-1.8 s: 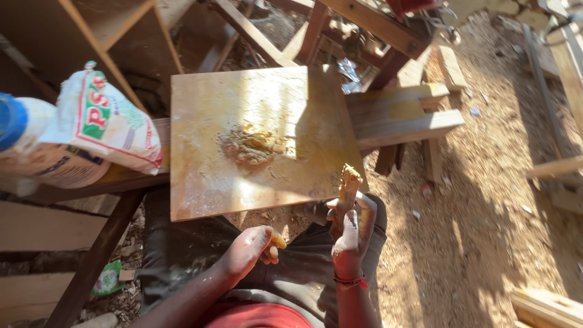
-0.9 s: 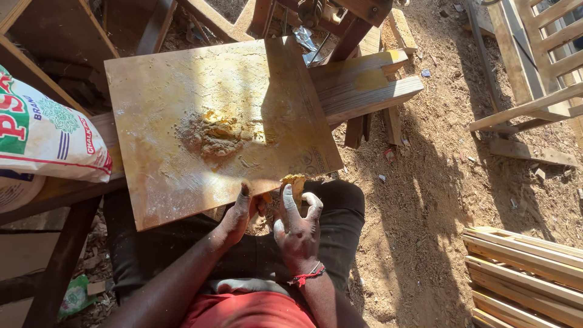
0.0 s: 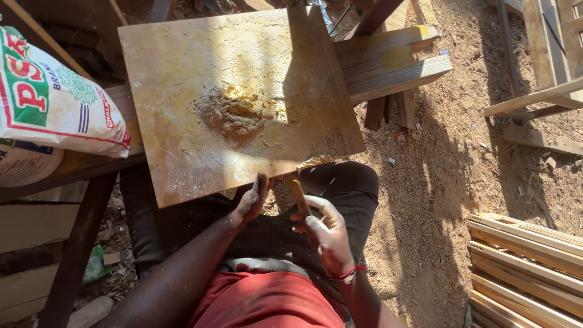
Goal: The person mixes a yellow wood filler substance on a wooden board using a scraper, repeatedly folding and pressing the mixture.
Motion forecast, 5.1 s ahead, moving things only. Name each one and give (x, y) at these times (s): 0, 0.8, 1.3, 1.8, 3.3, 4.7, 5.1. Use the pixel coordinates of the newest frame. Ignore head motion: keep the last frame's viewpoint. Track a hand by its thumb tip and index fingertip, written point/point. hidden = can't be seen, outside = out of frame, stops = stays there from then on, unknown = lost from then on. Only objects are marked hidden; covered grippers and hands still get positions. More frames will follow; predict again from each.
flat metal scraper: (299, 198) (311, 198) (323, 197) (294, 171) (303, 155) (291, 132) (262, 131)
lump of yellow wood filler: (235, 113) (235, 113) (235, 113) (235, 113) (235, 113) (223, 127) (216, 132)
left hand: (255, 175)/(273, 175) (265, 177)/(271, 189) (268, 178)/(272, 192) (260, 176)/(278, 182) (259, 178)/(281, 185) (266, 178)/(281, 188) (269, 185)/(285, 183)
right hand: (308, 218)/(304, 199) (325, 192)/(314, 184) (335, 215)/(327, 197) (300, 182)/(287, 172) (320, 156)/(300, 145) (302, 140)/(278, 132) (270, 134)/(257, 129)

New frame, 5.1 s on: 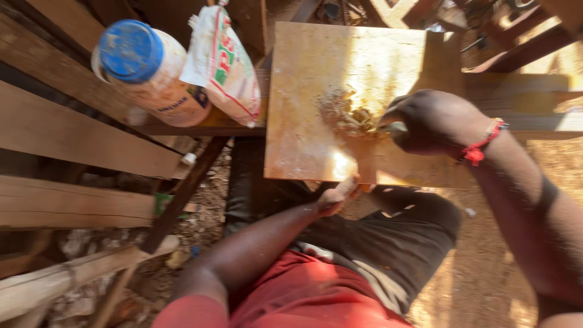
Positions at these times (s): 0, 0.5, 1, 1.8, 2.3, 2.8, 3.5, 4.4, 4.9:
square wooden board: (366, 104) (369, 103) (367, 104) (374, 107) (362, 114) (368, 117) (356, 113) (359, 112) (362, 111)
flat metal scraper: (390, 130) (394, 126) (375, 132) (412, 130) (395, 117) (397, 129) (372, 119) (368, 119) (392, 133)
lump of yellow wood filler: (353, 118) (359, 115) (353, 117) (366, 118) (365, 116) (356, 119) (346, 115) (339, 114) (357, 109)
left hand: (358, 184)/(371, 187) (356, 182)/(366, 192) (358, 179)/(364, 192) (357, 178)/(370, 185) (334, 178)/(349, 193) (335, 177)/(350, 189) (330, 172)/(346, 183) (332, 172)/(351, 176) (333, 168)/(350, 177)
right hand: (398, 135)/(383, 127) (401, 135)/(385, 123) (392, 142)/(378, 144) (422, 142)/(408, 125) (401, 119)/(385, 114) (399, 147)/(387, 134) (380, 130)/(370, 120) (395, 119)/(371, 119) (398, 152)/(384, 131)

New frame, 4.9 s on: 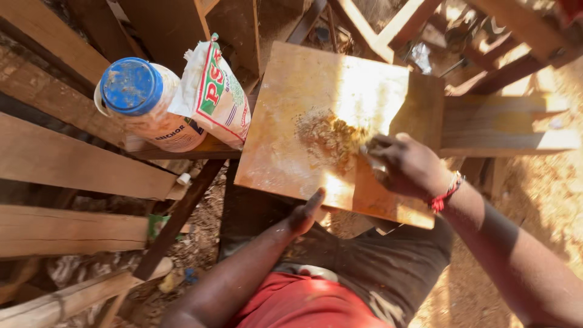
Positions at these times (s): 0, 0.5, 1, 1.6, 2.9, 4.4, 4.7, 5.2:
square wooden board: (344, 133) (352, 140) (341, 138) (336, 137) (335, 130) (338, 132) (344, 133) (318, 131)
flat metal scraper: (370, 156) (341, 146) (378, 160) (361, 141) (362, 156) (362, 134) (376, 146) (352, 133)
lump of yellow wood filler: (334, 136) (319, 135) (344, 150) (335, 147) (340, 141) (344, 135) (354, 141) (353, 143)
left hand: (321, 190)/(339, 197) (326, 191)/(343, 195) (321, 193)/(338, 204) (318, 192)/(335, 200) (322, 191)/(339, 196) (316, 194)/(322, 188) (315, 187)/(322, 186) (296, 187)/(296, 174)
right hand: (377, 173)/(362, 154) (345, 155)/(336, 139) (389, 175)/(375, 157) (371, 151)/(353, 137) (365, 166)/(355, 154) (365, 137)/(369, 135) (382, 157)/(389, 152) (358, 135)/(367, 134)

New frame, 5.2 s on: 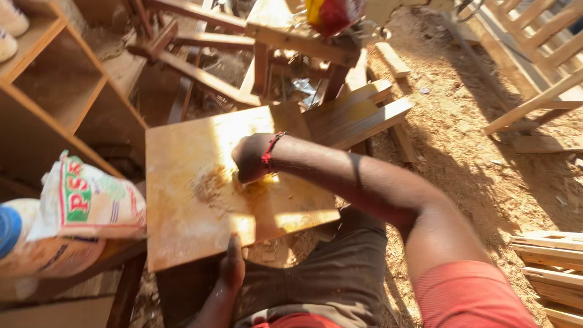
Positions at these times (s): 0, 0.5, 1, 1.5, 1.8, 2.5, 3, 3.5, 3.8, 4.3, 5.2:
square wooden board: (235, 182) (229, 189) (249, 175) (249, 177) (248, 178) (246, 179) (242, 179) (253, 178) (257, 181) (250, 176) (249, 181)
flat metal scraper: (242, 178) (254, 179) (258, 184) (244, 196) (254, 188) (227, 195) (265, 191) (228, 182) (248, 193) (259, 186) (273, 179)
lump of yellow wood filler: (248, 186) (239, 181) (241, 184) (231, 189) (238, 184) (214, 196) (238, 181) (217, 188) (234, 199) (240, 190) (254, 189)
left hand: (238, 243)/(234, 230) (228, 240)/(234, 234) (250, 241)/(253, 232) (252, 236)/(261, 229) (254, 235)/(266, 229) (250, 231)/(263, 228) (252, 235)/(262, 226) (266, 244)/(261, 225) (260, 241)/(266, 231) (257, 237)/(267, 228) (254, 237)/(263, 227)
right hand: (247, 177)/(257, 172) (263, 191)/(250, 178) (272, 194)/(259, 191) (259, 202)/(249, 198) (260, 194)/(253, 189) (236, 194)/(223, 198) (271, 200)/(259, 190) (238, 190)/(227, 183) (255, 195)/(242, 189) (262, 192)/(253, 184) (275, 186)/(261, 179)

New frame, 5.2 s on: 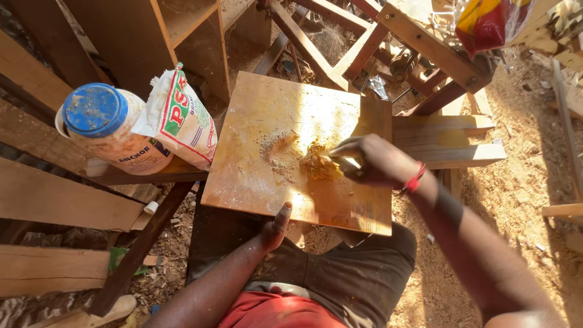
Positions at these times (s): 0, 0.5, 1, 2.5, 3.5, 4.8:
flat metal scraper: (341, 161) (315, 137) (334, 159) (339, 159) (337, 172) (277, 126)
left hand: (287, 205)/(295, 200) (284, 200)/(293, 202) (291, 200)/(300, 200) (287, 199)/(295, 213) (284, 202)/(291, 199) (286, 202)/(293, 214)
right hand: (340, 168)/(328, 156) (329, 139)/(320, 133) (336, 167)/(338, 152) (359, 162)/(354, 162) (345, 183)/(334, 177) (285, 130)/(268, 122)

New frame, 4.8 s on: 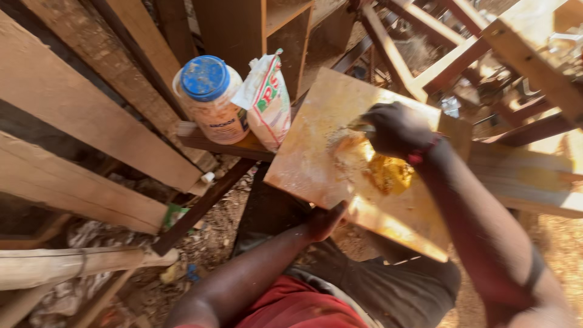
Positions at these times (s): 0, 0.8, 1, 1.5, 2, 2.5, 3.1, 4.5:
square wooden board: (369, 164) (363, 165) (361, 165) (359, 158) (376, 169) (361, 157) (376, 159) (375, 159)
flat metal scraper: (364, 128) (379, 156) (384, 166) (374, 148) (340, 142) (377, 158) (390, 167) (417, 183)
lump of yellow wood filler: (388, 173) (376, 174) (376, 176) (375, 174) (375, 184) (370, 161) (380, 163) (399, 171)
right hand: (371, 134)/(356, 123) (384, 164)/(376, 158) (390, 175)/(386, 166) (386, 159)/(372, 146) (352, 148)/(340, 141) (386, 168)/(376, 160) (396, 181)/(385, 163) (423, 199)/(410, 179)

